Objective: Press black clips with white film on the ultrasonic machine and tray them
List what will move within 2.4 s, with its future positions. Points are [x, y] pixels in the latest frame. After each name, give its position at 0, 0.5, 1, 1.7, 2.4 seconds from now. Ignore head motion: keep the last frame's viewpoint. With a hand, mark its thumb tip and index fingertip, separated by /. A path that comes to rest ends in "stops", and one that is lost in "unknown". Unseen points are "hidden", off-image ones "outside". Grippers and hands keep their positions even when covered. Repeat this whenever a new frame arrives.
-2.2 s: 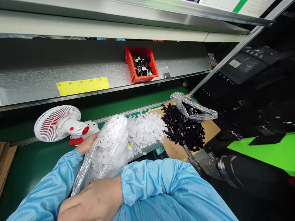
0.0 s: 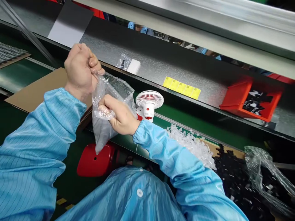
clear plastic bag of white film pieces: [109, 115] [115, 122] [117, 124] hidden hidden
right hand: [111, 106]/[107, 115] [104, 140]/[103, 128] [150, 194]/[150, 195] [138, 218]/[138, 215] [187, 182]/[199, 185]

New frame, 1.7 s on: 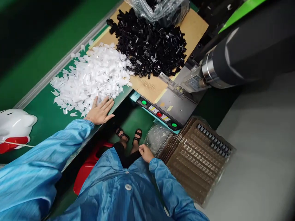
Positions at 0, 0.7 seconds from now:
left hand: [114, 115]/[116, 102] [102, 119]/[105, 109]
right hand: [139, 150]/[139, 148] [125, 96]/[132, 85]

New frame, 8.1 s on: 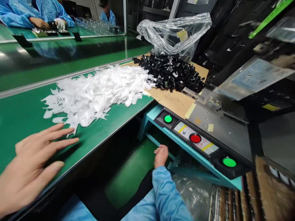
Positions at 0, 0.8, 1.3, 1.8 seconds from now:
right hand: [163, 145]/[161, 146] [128, 83]/[138, 78] [114, 80]/[128, 77] [113, 82]/[128, 75]

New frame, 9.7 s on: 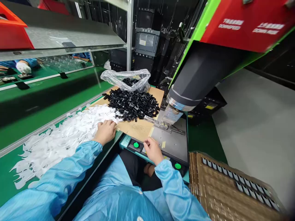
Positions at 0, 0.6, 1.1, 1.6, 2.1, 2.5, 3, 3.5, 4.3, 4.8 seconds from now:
small white film piece: hidden hidden hidden hidden hidden [119, 117] [156, 123] [163, 125] hidden hidden
small white film piece: hidden hidden hidden hidden hidden [141, 130] [170, 128] [167, 127] hidden hidden
left hand: [117, 127]/[117, 126] [118, 123]/[117, 123] [116, 127]/[118, 127] [128, 138]/[125, 138] [116, 122]/[116, 123] [118, 121]/[117, 122] [157, 123]/[155, 127] [161, 127]/[162, 126] [163, 133]/[165, 126] [150, 131]/[150, 125]
right hand: [145, 143]/[143, 143] [126, 131]/[124, 126] [118, 119]/[117, 115] [124, 124]/[124, 125] [122, 125]/[121, 123] [142, 130]/[141, 130] [173, 130]/[170, 127] [166, 132]/[165, 127] [165, 134]/[165, 126] [159, 131]/[159, 126]

